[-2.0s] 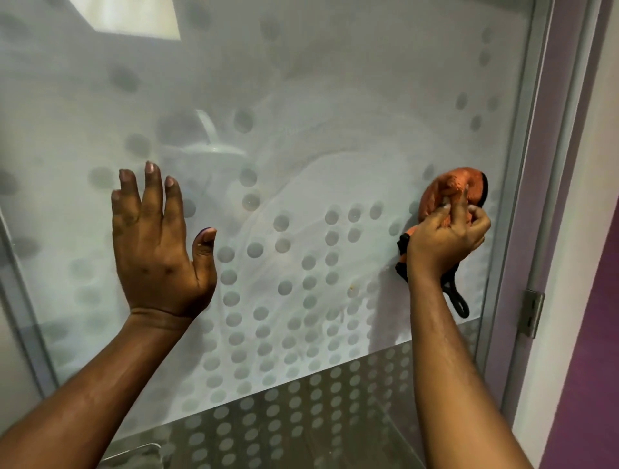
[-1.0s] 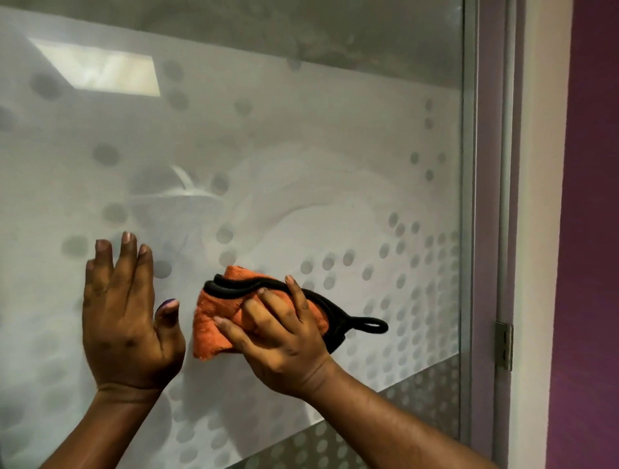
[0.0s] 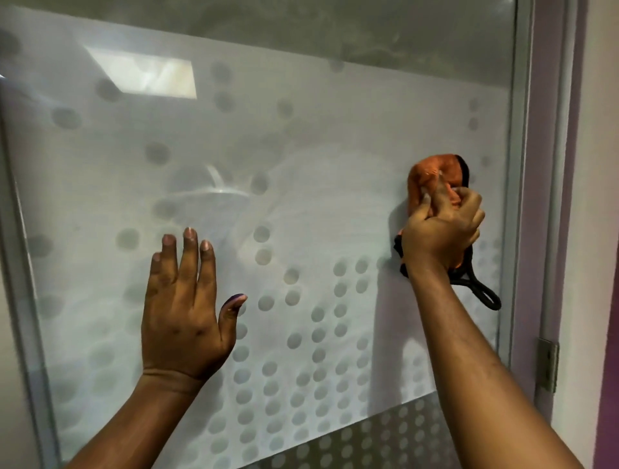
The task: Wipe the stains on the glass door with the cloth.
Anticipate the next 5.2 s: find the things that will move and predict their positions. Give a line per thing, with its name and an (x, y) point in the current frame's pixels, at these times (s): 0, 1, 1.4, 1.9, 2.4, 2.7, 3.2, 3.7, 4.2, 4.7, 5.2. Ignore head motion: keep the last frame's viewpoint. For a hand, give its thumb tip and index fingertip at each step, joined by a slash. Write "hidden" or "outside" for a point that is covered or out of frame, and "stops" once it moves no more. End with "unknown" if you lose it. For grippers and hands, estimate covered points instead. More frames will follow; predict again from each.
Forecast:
orange cloth with black trim: (437, 211) (450, 222) (336, 192) (298, 318) (407, 186) (470, 231) (430, 358) (338, 390) (342, 341) (293, 176) (440, 198)
left hand: (235, 281)/(196, 239) (232, 280)/(180, 240) (241, 297)/(176, 241) (215, 310)/(162, 246) (239, 294)/(188, 240) (240, 294)/(186, 243) (242, 295)/(184, 238) (239, 294)/(181, 239) (234, 292)/(179, 243) (239, 286)/(185, 244) (245, 285)/(191, 242)
right hand: (428, 198)/(436, 177) (428, 192)/(451, 182) (295, 196)/(303, 168) (272, 335)/(253, 315) (386, 185)/(391, 149) (466, 216)/(474, 202) (420, 353)/(427, 335) (311, 410)/(310, 385) (333, 347)/(313, 327) (292, 182)/(264, 145) (436, 209)/(430, 165)

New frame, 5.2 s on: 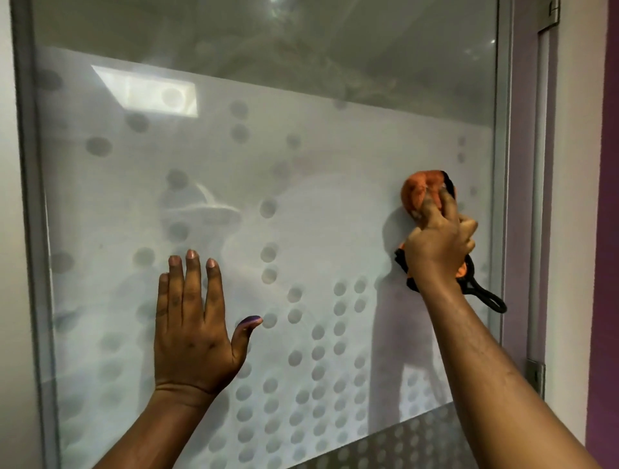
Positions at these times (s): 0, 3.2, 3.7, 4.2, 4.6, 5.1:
orange cloth with black trim: (432, 224) hidden hidden (356, 360) (335, 263) (408, 207)

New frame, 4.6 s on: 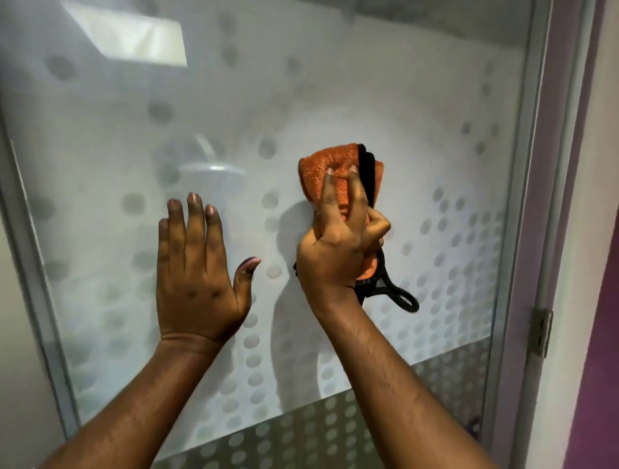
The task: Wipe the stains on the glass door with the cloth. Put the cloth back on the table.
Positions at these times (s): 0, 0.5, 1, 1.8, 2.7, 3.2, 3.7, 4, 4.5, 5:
orange cloth with black trim: (343, 208) (424, 146) (468, 251) (337, 331) outside outside hidden hidden hidden hidden
left hand: (248, 245)/(201, 204) (244, 244)/(198, 205) (249, 243)/(200, 205) (251, 246)/(200, 204) (179, 385)/(166, 350) outside unknown
right hand: (328, 220)/(330, 174) (423, 150)/(427, 111) (471, 242)/(481, 229) (339, 336)/(331, 303) unknown

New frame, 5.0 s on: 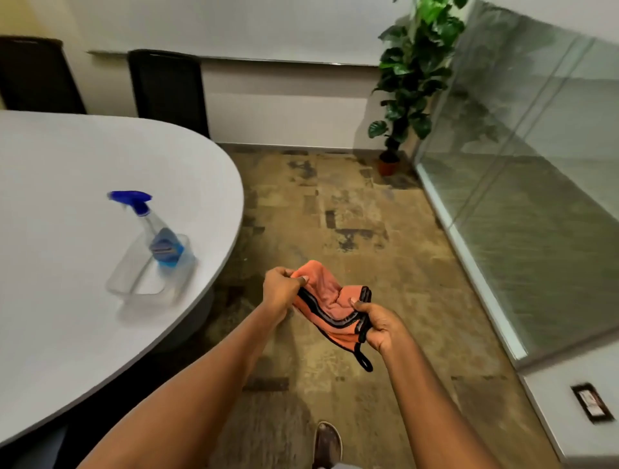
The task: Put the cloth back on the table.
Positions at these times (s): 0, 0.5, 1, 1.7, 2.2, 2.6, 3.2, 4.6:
orange cloth with black trim: (331, 306) (245, 278) (156, 267) (143, 270) (142, 272) (142, 275) (143, 276) (150, 273)
left hand: (308, 280)/(301, 280) (209, 267)/(202, 267) (123, 260)/(116, 259) (116, 258)/(115, 260) (122, 269)/(122, 270) (126, 269)/(123, 267) (128, 258)/(127, 257) (141, 247)/(143, 247)
right hand: (349, 305)/(344, 301) (260, 268)/(259, 269) (178, 260)/(180, 260) (155, 257)/(174, 259) (154, 260)/(168, 257) (160, 264)/(170, 253) (155, 254)/(169, 249) (160, 239)/(180, 224)

